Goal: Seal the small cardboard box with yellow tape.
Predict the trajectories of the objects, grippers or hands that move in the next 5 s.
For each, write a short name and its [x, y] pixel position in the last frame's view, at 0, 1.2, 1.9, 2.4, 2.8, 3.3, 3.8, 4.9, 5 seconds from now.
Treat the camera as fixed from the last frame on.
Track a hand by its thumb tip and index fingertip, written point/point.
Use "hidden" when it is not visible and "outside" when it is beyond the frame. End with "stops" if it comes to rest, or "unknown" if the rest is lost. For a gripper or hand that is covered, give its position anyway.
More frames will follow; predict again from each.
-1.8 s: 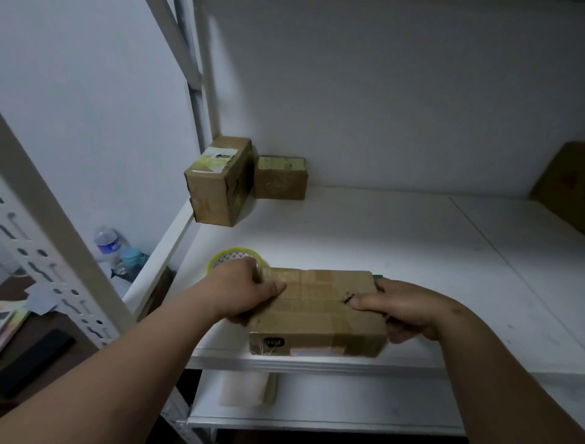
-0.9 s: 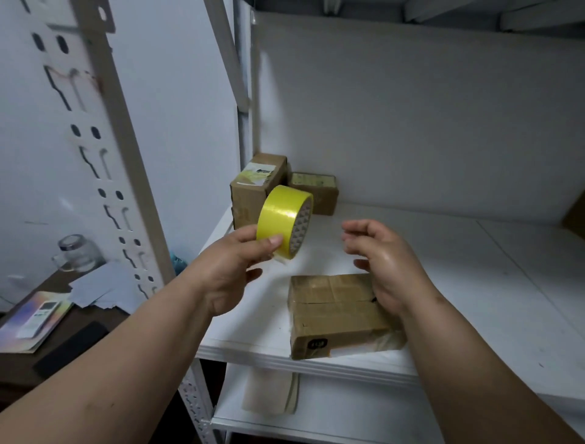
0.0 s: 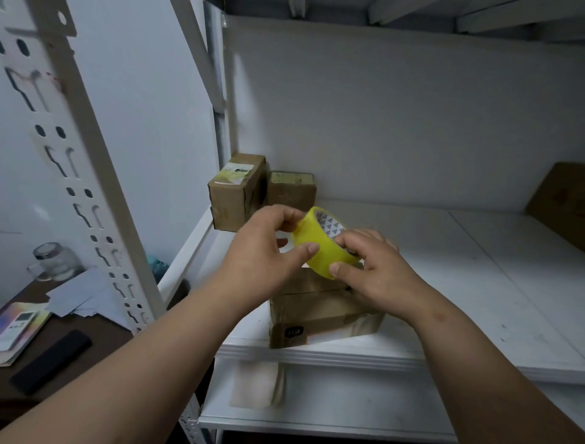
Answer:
flat cardboard box with white barcode label: [322, 309] [322, 309] [322, 309] [322, 309] [322, 309] [324, 306] [315, 289] stops
yellow tape roll: [326, 243] [412, 263] [430, 343] [394, 378] [385, 382] [375, 386] [353, 371] [353, 367] [351, 360]
left hand: [316, 243]/[304, 216] [309, 224]/[319, 232] [317, 242]/[317, 244] [342, 252]/[344, 253] [342, 255]/[336, 253] [366, 299]/[352, 261] [358, 290]/[340, 258] [328, 308]/[345, 273] [328, 305]/[343, 270]
right hand: [329, 267]/[330, 258] [412, 244]/[416, 252] [441, 329]/[418, 326] [399, 344]/[384, 356] [388, 352]/[379, 359] [368, 352]/[385, 373] [345, 300]/[339, 262] [376, 416]/[359, 371] [351, 410]/[347, 366]

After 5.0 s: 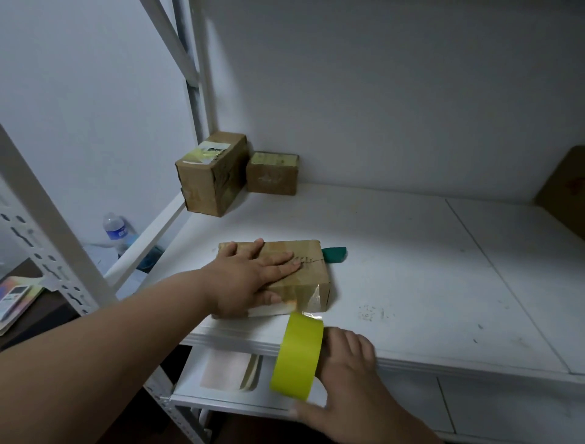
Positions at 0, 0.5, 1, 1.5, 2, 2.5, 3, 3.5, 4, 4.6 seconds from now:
flat cardboard box with white barcode label: [274, 276] [257, 272] [252, 265] [252, 248] [223, 261] [230, 263] [231, 262] [234, 279] [206, 269] [207, 266]
yellow tape roll: [298, 355] [315, 254] [304, 251] [315, 275] [280, 261] [294, 313] [294, 314] [291, 286] [274, 248] [256, 244]
left hand: [281, 296]/[301, 260] [277, 241]/[285, 219] [263, 258]/[261, 214] [249, 220]/[247, 235] [262, 284]/[251, 233] [252, 269]/[256, 232] [256, 274]/[259, 240] [227, 234]/[231, 237] [207, 263]/[214, 254] [222, 241]/[229, 223]
right hand: [289, 408]/[295, 361] [311, 281]/[301, 270] [316, 263]/[301, 261] [330, 282]/[316, 270] [283, 248]/[276, 263] [292, 293]/[294, 307] [304, 328]/[284, 308] [280, 279]/[273, 269] [284, 263]/[275, 243] [259, 245]/[254, 247]

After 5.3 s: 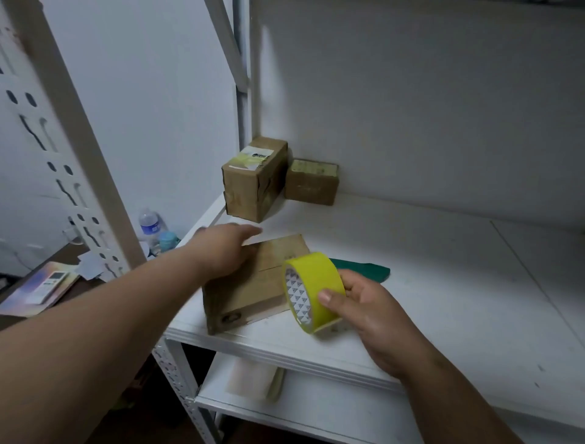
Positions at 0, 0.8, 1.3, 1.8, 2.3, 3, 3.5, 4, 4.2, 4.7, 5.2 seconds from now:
flat cardboard box with white barcode label: [258, 282] [265, 283] [252, 297] [248, 280] [251, 274] [258, 276] [250, 275] [262, 259] [266, 255] [276, 248] [277, 254]
yellow tape roll: [314, 292] [319, 334] [301, 260] [312, 312] [298, 277] [294, 326] [297, 326] [288, 304] stops
green utility knife: [359, 269] [359, 269] [359, 269] [359, 269] [359, 269] [359, 269] [359, 269] [359, 269] [359, 269] [351, 257] [295, 239]
left hand: [254, 247]/[263, 228] [282, 303]/[281, 244] [269, 253]/[277, 243] [262, 264]/[261, 224] [257, 243]/[276, 223] [268, 264]/[278, 232] [268, 276]/[285, 248] [285, 253]/[294, 233] [288, 253]/[291, 235] [271, 246]/[262, 225] [306, 285]/[285, 277]
right hand: [320, 295]/[308, 282] [322, 317]/[325, 330] [318, 259]/[308, 278] [323, 307]/[320, 322] [299, 265]/[294, 275] [296, 320]/[284, 307] [300, 316]/[295, 324] [289, 301]/[282, 304] [329, 283]/[324, 281] [355, 271]/[360, 267] [288, 251]/[285, 247]

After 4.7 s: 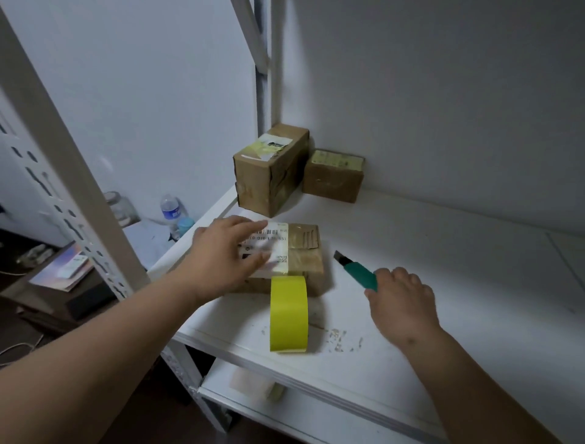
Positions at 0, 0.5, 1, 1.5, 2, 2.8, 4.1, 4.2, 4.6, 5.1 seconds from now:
yellow tape roll: [289, 314] [289, 314] [284, 332] [288, 332] [289, 333] [287, 339] [289, 345] [290, 345] [285, 349] [244, 381]
green utility knife: [361, 274] [282, 249] [281, 248] [334, 282] [321, 282] [378, 307] [396, 308] stops
left hand: [272, 250]/[267, 223] [305, 300]/[287, 284] [295, 302]/[299, 295] [298, 301]/[295, 292] [307, 304]/[297, 298] [300, 315]/[297, 302] [294, 296]/[298, 290] [292, 294]/[294, 295] [282, 287]/[280, 294] [241, 274]/[243, 285]
right hand: [371, 282]/[378, 278] [292, 256]/[289, 251] [288, 256]/[288, 251] [351, 278]/[334, 280] [340, 275]/[321, 280] [404, 306]/[384, 296] [301, 343]/[293, 309] [303, 340]/[292, 309] [291, 326]/[282, 312] [262, 325]/[244, 352]

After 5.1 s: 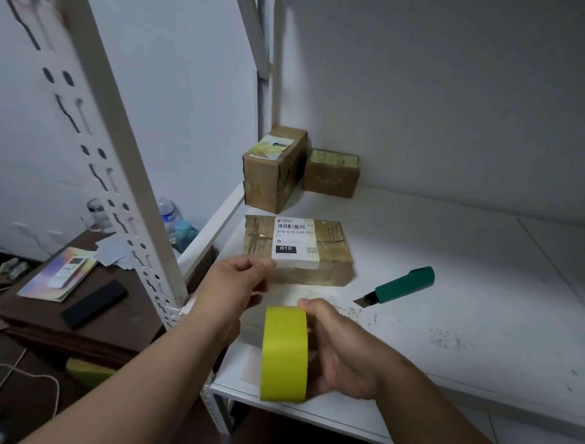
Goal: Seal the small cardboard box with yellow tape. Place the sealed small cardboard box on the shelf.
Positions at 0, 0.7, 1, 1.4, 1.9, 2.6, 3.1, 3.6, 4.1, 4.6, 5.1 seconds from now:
flat cardboard box with white barcode label: [296, 249] [296, 249] [296, 249] [292, 248] [293, 248] [315, 225] outside outside outside outside hidden
yellow tape roll: [284, 353] [261, 388] [262, 380] stops
left hand: [270, 260]/[273, 270] [265, 298]/[251, 290] [255, 280]/[251, 248] [283, 261]/[278, 248] [284, 269]/[277, 248] [310, 247]/[279, 201] outside outside outside outside [400, 216]/[384, 198]
right hand: [295, 304]/[276, 331] [271, 355]/[263, 362] [298, 353]/[309, 383] [314, 264]/[319, 238] [315, 265]/[320, 243] [353, 250]/[358, 234] outside outside outside outside [436, 246]/[424, 233]

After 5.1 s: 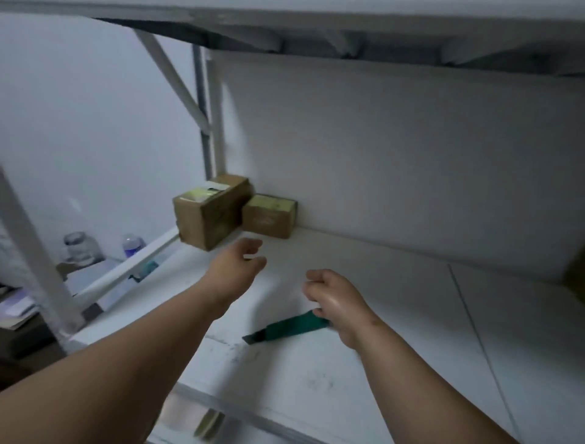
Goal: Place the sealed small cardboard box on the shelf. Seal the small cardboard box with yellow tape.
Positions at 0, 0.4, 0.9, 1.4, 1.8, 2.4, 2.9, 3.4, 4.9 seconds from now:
yellow tape roll: [121, 412] [121, 412] [121, 412] [121, 412] [121, 412] [121, 412] [121, 412] [123, 419] [175, 346]
cardboard box with yellow-green and white label: [212, 211] [212, 211] [212, 211] [197, 255] [182, 281] [174, 291] [189, 296] [170, 293] [170, 293]
left hand: [265, 254]/[262, 237] [161, 225]/[141, 209] [177, 209]/[188, 205] [164, 231]/[172, 234] [137, 262]/[139, 250] [130, 259]/[132, 254] [148, 262]/[147, 251] [131, 348]/[118, 348] [228, 280]/[221, 286]
right hand: [305, 283]/[306, 271] [205, 238]/[211, 228] [200, 214]/[204, 204] [176, 232]/[218, 230] [171, 287]/[207, 265] [190, 334]/[196, 296] [232, 300]/[245, 285] [123, 383]/[130, 392] [169, 301]/[195, 302]

